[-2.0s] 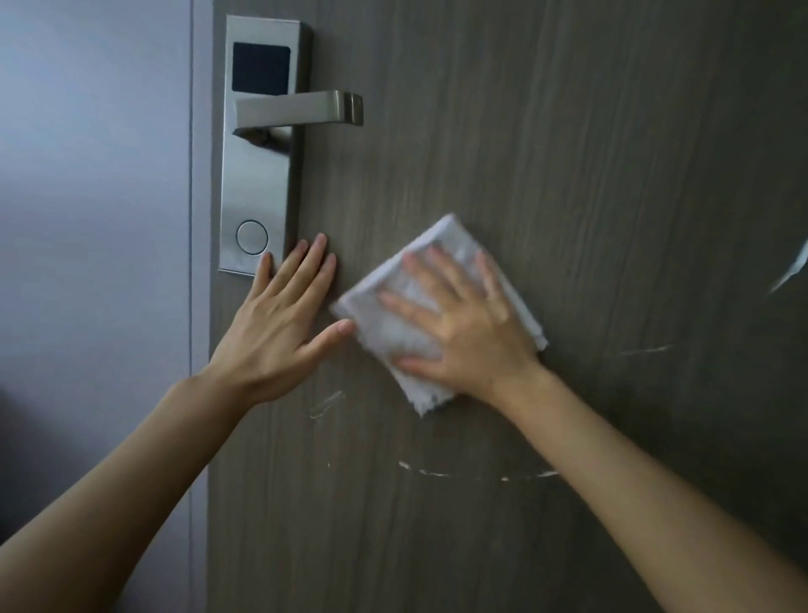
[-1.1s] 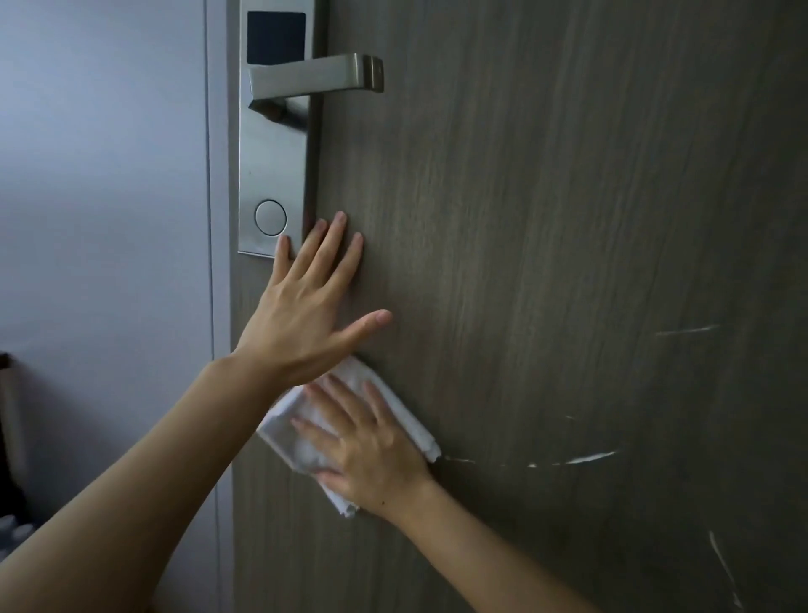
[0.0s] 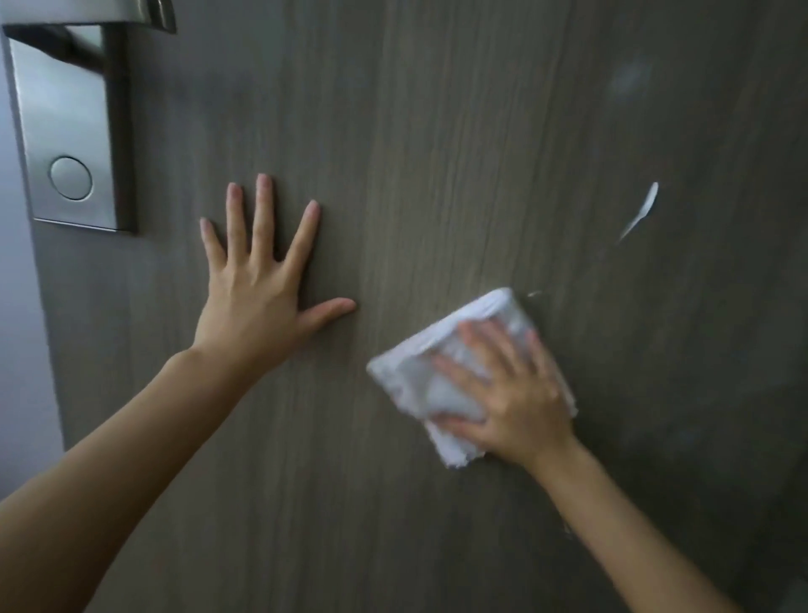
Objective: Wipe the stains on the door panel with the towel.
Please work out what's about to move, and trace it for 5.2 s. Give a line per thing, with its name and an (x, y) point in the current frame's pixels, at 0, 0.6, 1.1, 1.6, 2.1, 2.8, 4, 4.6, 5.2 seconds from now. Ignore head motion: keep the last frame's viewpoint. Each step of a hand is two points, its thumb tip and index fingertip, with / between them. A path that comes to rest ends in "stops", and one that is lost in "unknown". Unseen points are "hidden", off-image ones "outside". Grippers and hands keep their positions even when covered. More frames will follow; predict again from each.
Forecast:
white towel: (470, 373) (487, 346) (461, 399) (606, 254) (668, 196) (601, 299) outside (573, 406) (565, 544)
left hand: (350, 297)/(308, 204) (350, 293)/(308, 204) (463, 288)/(431, 194) (456, 285)/(424, 200) (451, 288)/(423, 204) (511, 245)/(469, 170) (559, 270)/(527, 194) (492, 350)/(473, 268) (470, 377)/(458, 298)
right hand: (434, 399)/(436, 340) (457, 375)/(456, 316) (433, 428)/(426, 370) (543, 266)/(595, 204) (607, 194)/(670, 149) (547, 320)/(577, 256) (767, 201)/outside (546, 424)/(551, 375) (568, 554)/(548, 519)

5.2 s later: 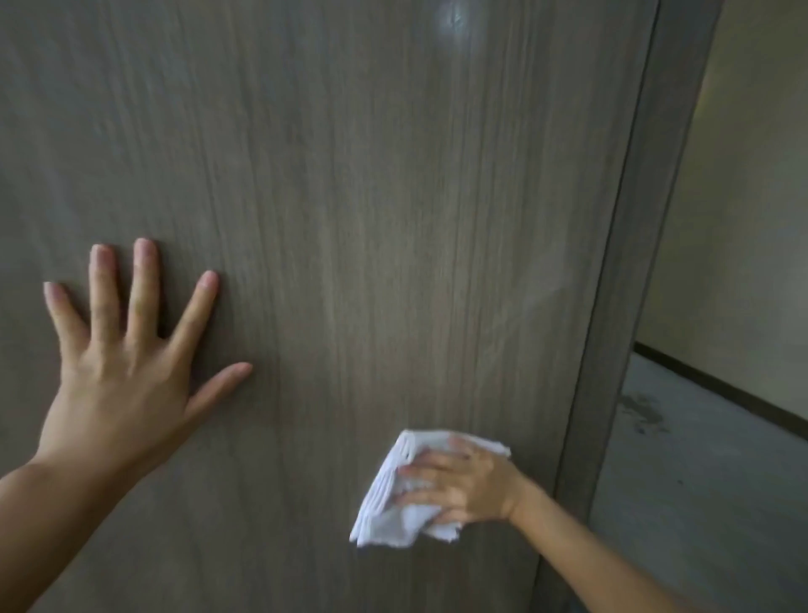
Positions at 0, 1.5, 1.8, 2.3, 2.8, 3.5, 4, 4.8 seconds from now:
white towel: (417, 487) (484, 402) (561, 229) (241, 299) (158, 385) outside outside (114, 245)
left hand: (246, 353)/(203, 263) (368, 352)/(362, 266) (383, 354)/(367, 269) (17, 311)/outside outside outside outside outside
right hand: (422, 494)/(398, 468) (462, 422)/(473, 367) (527, 234)/(569, 207) (221, 343)/(180, 273) (149, 425)/(87, 373) outside outside (50, 282)/(51, 196)

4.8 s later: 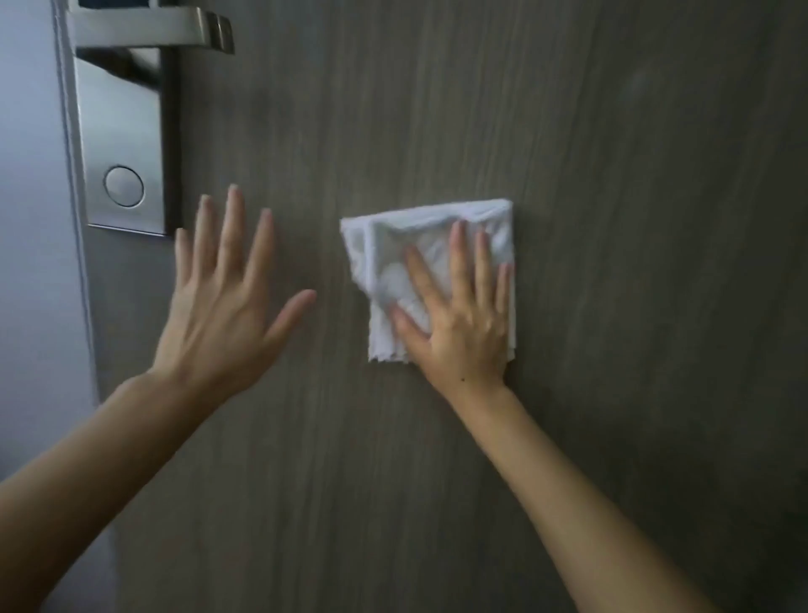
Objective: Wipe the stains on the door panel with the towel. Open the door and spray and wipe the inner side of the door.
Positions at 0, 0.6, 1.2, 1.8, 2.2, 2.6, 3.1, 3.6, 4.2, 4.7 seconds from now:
white towel: (436, 281) (605, 333) (446, 470) outside outside outside outside (414, 99) hidden outside
left hand: (309, 289)/(262, 213) (391, 319)/(363, 258) (401, 395)/(371, 328) outside outside outside outside (156, 135)/(146, 64) unknown
right hand: (391, 299)/(410, 243) (567, 331)/(601, 290) (439, 484)/(425, 469) outside outside outside outside (485, 24)/(434, 160) unknown

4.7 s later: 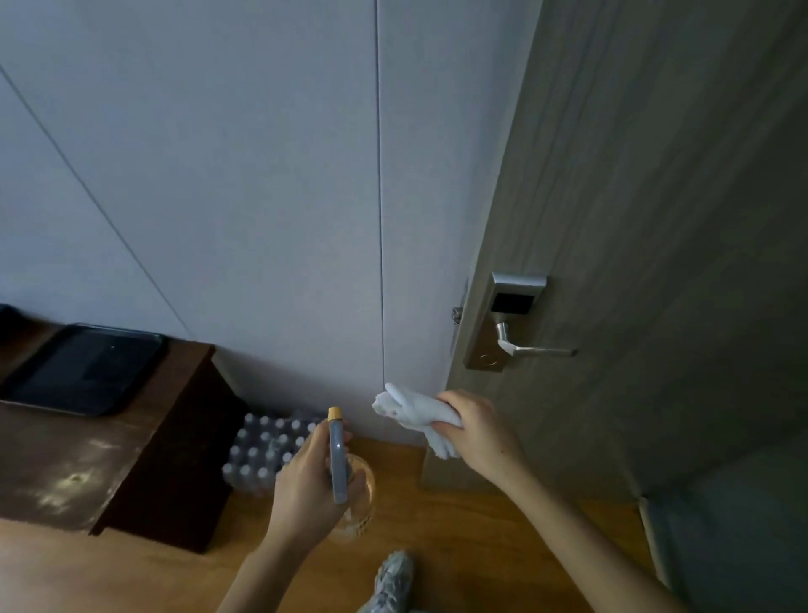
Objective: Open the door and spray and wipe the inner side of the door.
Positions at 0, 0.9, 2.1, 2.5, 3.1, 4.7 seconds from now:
white towel: (419, 415) (431, 284) outside outside outside outside
clear spray bottle with grey head: (346, 483) (359, 297) (612, 580) outside outside outside
grey-brown wooden door: (631, 253) (722, 207) outside outside outside hidden
left hand: (363, 468)/(348, 441) (384, 303)/(394, 274) (602, 590)/(695, 582) unknown
right hand: (431, 416)/(430, 401) (436, 308)/(452, 296) outside outside outside outside

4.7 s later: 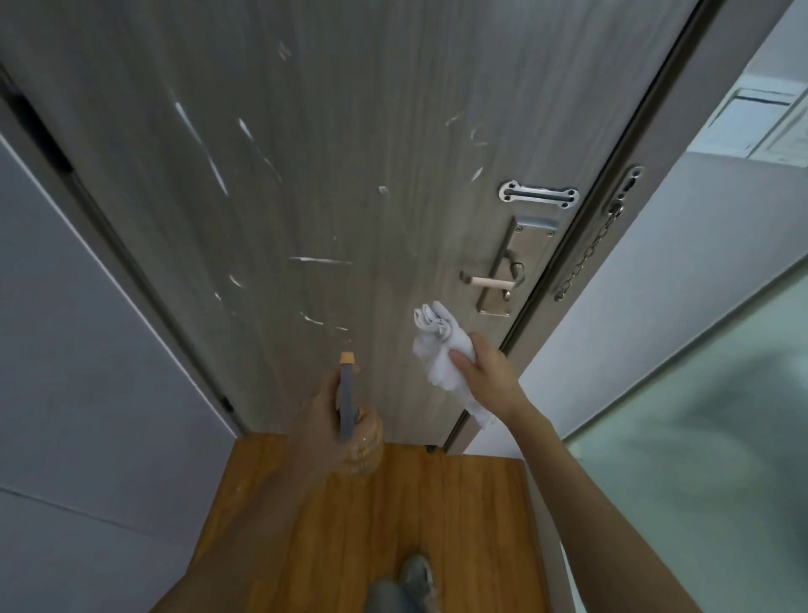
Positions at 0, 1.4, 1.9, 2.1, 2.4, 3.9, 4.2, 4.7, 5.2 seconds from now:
white towel: (444, 354) (250, 36) (272, 41) (357, 66) (498, 129) (342, 206) (280, 235) (290, 303) (366, 352)
clear spray bottle with grey head: (356, 427) outside (81, 65) (185, 114) (324, 176) (224, 258) (178, 300) (188, 360) (260, 373)
left hand: (365, 411)/(358, 371) outside outside (198, 3)/outside (364, 82)/(368, 67) (231, 190)/(229, 180) (186, 242)/(183, 230) (202, 311)/(199, 301) (284, 330)/(275, 324)
right hand: (453, 351)/(454, 355) (260, 17)/outside (290, 29)/outside (366, 55)/(372, 9) (503, 114)/(529, 83) (350, 201)/(358, 173) (287, 228)/(298, 205) (293, 293)/(305, 272) (369, 335)/(380, 318)

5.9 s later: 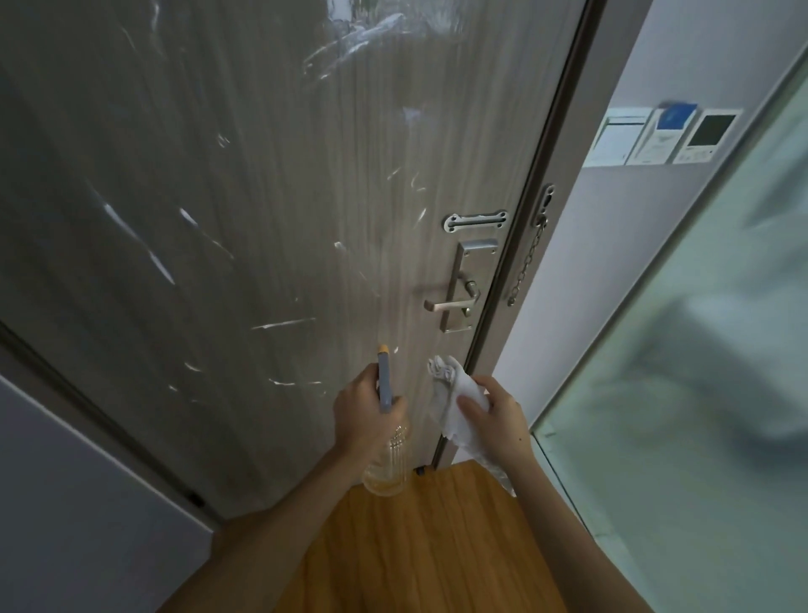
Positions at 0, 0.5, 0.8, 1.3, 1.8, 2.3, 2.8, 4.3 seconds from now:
white towel: (460, 411) (436, 425) (404, 433) (327, 447) (299, 465) (366, 468) (426, 458) (363, 551)
clear spray bottle with grey head: (385, 440) (355, 459) (298, 477) (219, 519) (208, 533) (283, 528) (362, 495) (301, 606)
left hand: (395, 399)/(390, 395) (364, 419)/(358, 411) (307, 438)/(299, 434) (221, 479)/(211, 481) (213, 493)/(200, 496) (294, 497)/(284, 487) (372, 465)/(363, 456) (310, 588)/(301, 573)
right hand: (462, 394)/(464, 380) (435, 407)/(437, 393) (399, 418)/(403, 404) (323, 434)/(324, 417) (296, 449)/(300, 431) (365, 455)/(369, 440) (425, 443)/(428, 431) (363, 544)/(364, 528)

